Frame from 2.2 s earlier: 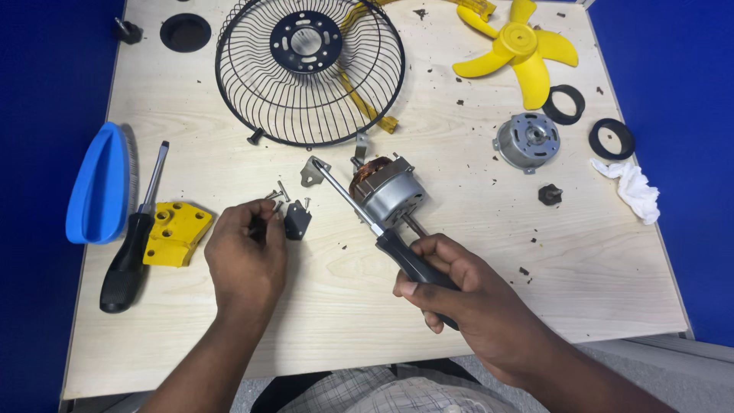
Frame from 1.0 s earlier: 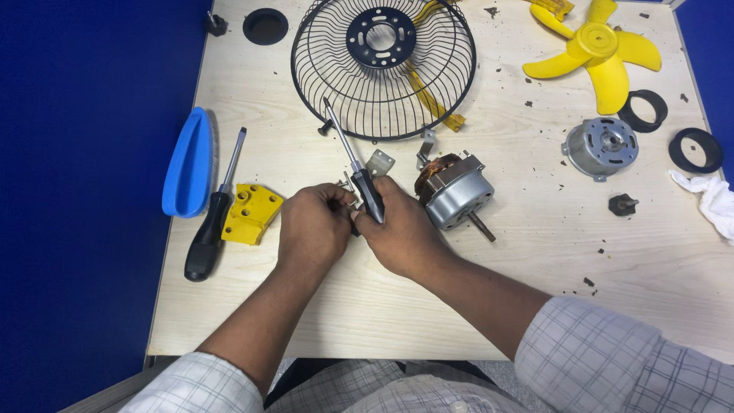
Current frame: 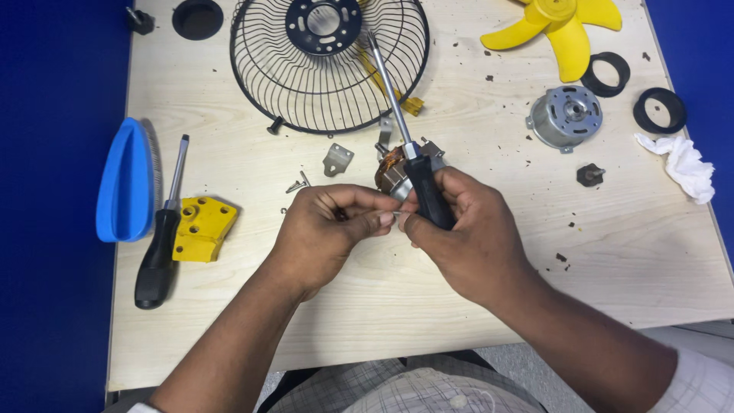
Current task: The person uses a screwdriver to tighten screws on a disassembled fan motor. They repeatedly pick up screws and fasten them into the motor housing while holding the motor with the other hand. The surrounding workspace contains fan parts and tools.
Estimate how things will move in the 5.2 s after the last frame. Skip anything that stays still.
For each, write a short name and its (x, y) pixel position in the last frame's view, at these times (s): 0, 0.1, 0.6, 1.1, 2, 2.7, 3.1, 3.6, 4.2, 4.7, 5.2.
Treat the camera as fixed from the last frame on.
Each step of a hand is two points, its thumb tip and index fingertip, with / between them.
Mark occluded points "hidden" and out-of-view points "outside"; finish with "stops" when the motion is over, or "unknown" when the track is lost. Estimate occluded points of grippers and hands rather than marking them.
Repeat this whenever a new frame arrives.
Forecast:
black-handled Phillips screwdriver: (416, 164) (427, 160) (410, 171) (403, 168) (380, 182) (391, 154) (384, 142) (386, 141) (394, 150) (405, 148) (479, 178)
silver fan motor with copper windings: (404, 171) (404, 171) (404, 171) (409, 203) (437, 180) (413, 201) (394, 221) (385, 209) (383, 217) (395, 222) (415, 204)
long silver screw: (398, 213) (409, 211) (403, 195) (397, 191) hidden hidden hidden (382, 184) (385, 199) (389, 200) (384, 185)
small metal nut: hidden hidden (287, 228) (287, 228) (287, 228) (287, 228) (287, 228) hidden hidden (314, 198) (372, 171)
left hand: (386, 220)/(395, 210) (396, 213)/(403, 202) (397, 201)/(389, 175) (393, 203)/(383, 182) (394, 211)/(390, 199) (403, 219)/(387, 157) (387, 219)/(380, 170) (317, 214)/(318, 211) (271, 228)/(270, 223) (310, 210)/(307, 208) (371, 186)/(370, 176)
right hand: (402, 221)/(408, 210) (412, 219)/(420, 204) (416, 212)/(429, 196) (414, 213)/(426, 195) (409, 214)/(420, 184) (401, 193)/(414, 162) (386, 184)/(417, 162) (388, 201)/(406, 165) (393, 211)/(389, 161) (403, 213)/(398, 165) (460, 232)/(490, 239)

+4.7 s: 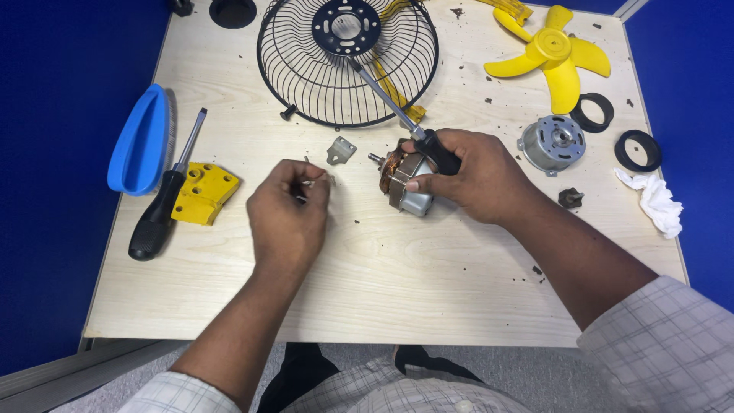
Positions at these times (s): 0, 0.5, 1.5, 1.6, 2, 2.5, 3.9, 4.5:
black-handled Phillips screwdriver: (417, 134) (481, 166) (478, 244) (484, 244) (481, 241) (484, 240) (481, 241) (487, 237)
silver fan motor with copper windings: (411, 182) (419, 172) (428, 172) (428, 172) (430, 171) (431, 172) (434, 169) (443, 162)
long silver screw: (398, 180) (393, 167) (402, 171) (403, 170) (405, 168) (406, 169) (408, 163) (414, 153)
small metal nut: (326, 176) (381, 158) hidden hidden hidden hidden hidden hidden
left hand: (323, 182)/(320, 181) (382, 166)/(382, 159) (390, 165)/(391, 154) (391, 165)/(393, 155) (393, 163)/(395, 154) (395, 166)/(397, 157) (403, 170)/(401, 154) (413, 168)/(406, 142)
right hand: (410, 192)/(408, 150) (461, 213)/(486, 222) (495, 284)/(494, 247) (498, 282)/(496, 244) (496, 278)/(496, 241) (500, 278)/(496, 242) (506, 278)/(497, 252) (523, 258)/(505, 250)

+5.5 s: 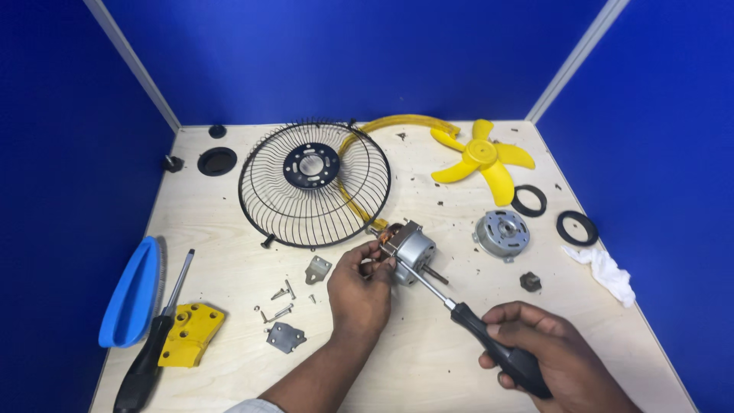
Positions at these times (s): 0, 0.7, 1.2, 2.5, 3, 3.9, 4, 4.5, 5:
black-handled Phillips screwdriver: (461, 313) (458, 313) (448, 311) (457, 304) (453, 298) (457, 304) (457, 303) (453, 305) (461, 308)
left hand: (391, 263)/(378, 246) (379, 249)/(381, 252) (375, 243)/(378, 247) (374, 246)/(382, 251) (394, 263)/(375, 243) (385, 264)/(381, 244) (386, 263)/(380, 244) stops
right hand: (498, 326)/(488, 328) (483, 330)/(489, 320) (484, 339)/(474, 316) (495, 313)/(481, 314) (497, 325)/(491, 315) (486, 341)/(491, 312) (489, 343)/(491, 317) (485, 328)/(486, 318) (490, 351)/(492, 332)

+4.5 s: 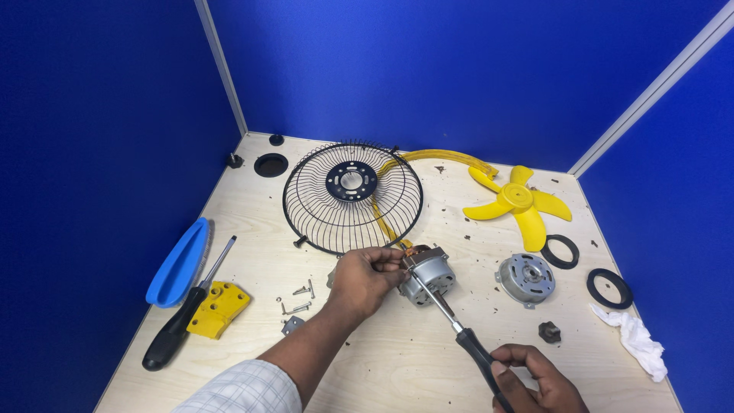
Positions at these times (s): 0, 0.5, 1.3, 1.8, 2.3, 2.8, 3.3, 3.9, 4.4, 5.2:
silver fan motor with copper windings: (425, 274) (430, 274) (440, 272) (436, 269) (428, 268) stops
right hand: (493, 365)/(497, 356) (492, 383)/(499, 366) (496, 401)/(494, 380) (484, 398)/(499, 379) (509, 362)/(508, 378) (526, 346)/(513, 359) (510, 354)/(518, 372) (522, 354)/(507, 364) (513, 357)/(512, 372) (504, 348)/(512, 353)

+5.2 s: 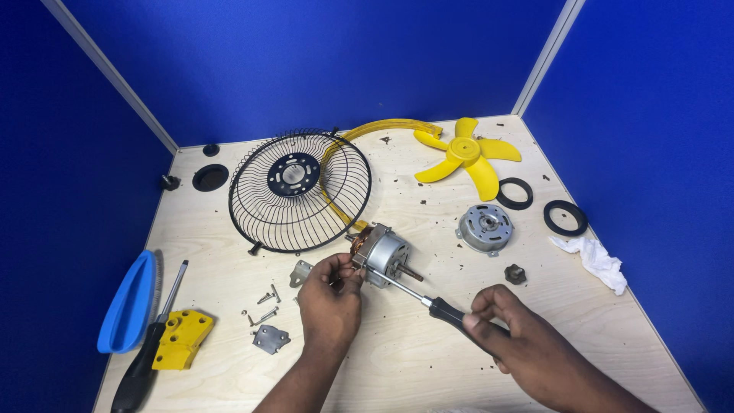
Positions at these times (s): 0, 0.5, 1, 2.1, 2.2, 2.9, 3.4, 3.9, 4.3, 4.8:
right hand: (468, 320)/(478, 321) (472, 315)/(481, 321) (480, 332)/(488, 329) (500, 326)/(491, 328) (487, 344)/(497, 330) (490, 369)/(497, 332) (485, 363)/(493, 324) (484, 352)/(494, 327) (476, 358)/(487, 341) (474, 358)/(484, 342)

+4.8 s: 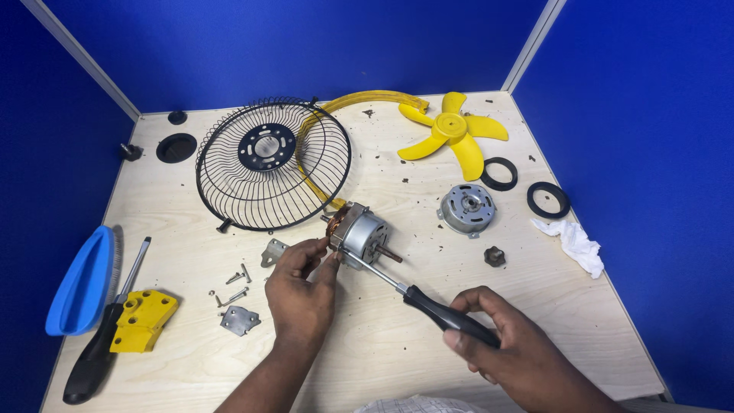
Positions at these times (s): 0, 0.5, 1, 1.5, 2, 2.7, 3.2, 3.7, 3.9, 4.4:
long silver screw: (339, 248) (338, 241) (344, 244) (344, 242) (345, 243) (342, 240) (341, 244) (343, 231) (348, 232) (348, 238)
left hand: (335, 257)/(328, 245) (338, 253)/(329, 240) (345, 254)/(333, 238) (342, 253)/(332, 238) (344, 252)/(332, 238) (341, 251)/(333, 240) (341, 251)/(334, 239) (344, 249)/(336, 225) (346, 244)/(338, 224) (349, 247)/(343, 228)
right hand: (448, 338)/(458, 321) (447, 328)/(454, 308) (459, 310)/(457, 305) (470, 296)/(450, 320) (455, 304)/(446, 335) (438, 322)/(444, 308) (443, 304)/(445, 312) (437, 313)/(440, 296) (444, 321)/(447, 304) (447, 324)/(434, 316)

